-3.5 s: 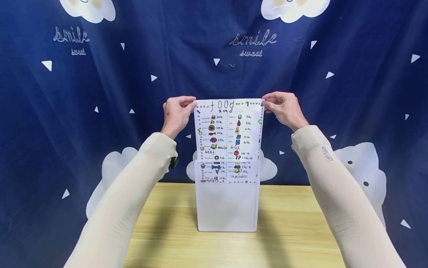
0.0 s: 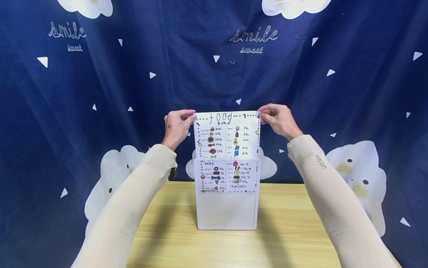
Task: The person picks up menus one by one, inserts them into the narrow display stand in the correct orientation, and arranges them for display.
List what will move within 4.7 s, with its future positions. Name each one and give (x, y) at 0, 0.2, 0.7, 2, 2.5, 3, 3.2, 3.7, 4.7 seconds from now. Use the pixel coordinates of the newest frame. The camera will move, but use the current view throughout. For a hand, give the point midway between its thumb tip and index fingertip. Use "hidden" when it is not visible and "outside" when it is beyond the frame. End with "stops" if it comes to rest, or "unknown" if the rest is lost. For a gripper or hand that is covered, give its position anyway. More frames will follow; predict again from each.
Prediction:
hand-drawn paper food menu: (226, 154) (226, 154) (226, 156) (226, 161) (226, 161) (226, 163) (226, 163) (227, 166) (227, 170)
left hand: (194, 113) (195, 113) (194, 116) (194, 121) (195, 122) (195, 124) (195, 125) (196, 127) (196, 132)
right hand: (259, 114) (259, 115) (258, 117) (257, 122) (257, 124) (257, 126) (257, 126) (257, 129) (256, 134)

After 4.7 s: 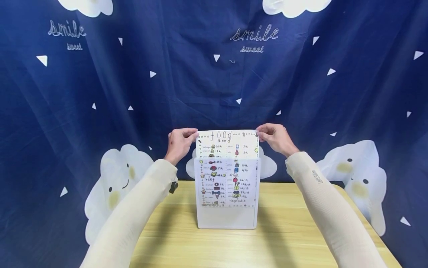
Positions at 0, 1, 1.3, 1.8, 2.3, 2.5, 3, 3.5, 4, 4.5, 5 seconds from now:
hand-drawn paper food menu: (227, 170) (227, 175) (227, 176) (227, 178) (227, 180) (227, 180) (227, 182) (227, 187) (227, 189) stops
left hand: (196, 132) (197, 138) (197, 139) (197, 142) (197, 144) (197, 145) (198, 147) (198, 151) (197, 154) (199, 158) (199, 160)
right hand: (257, 133) (256, 139) (256, 141) (256, 143) (256, 146) (256, 146) (257, 148) (257, 152) (257, 155) (256, 159) (257, 161)

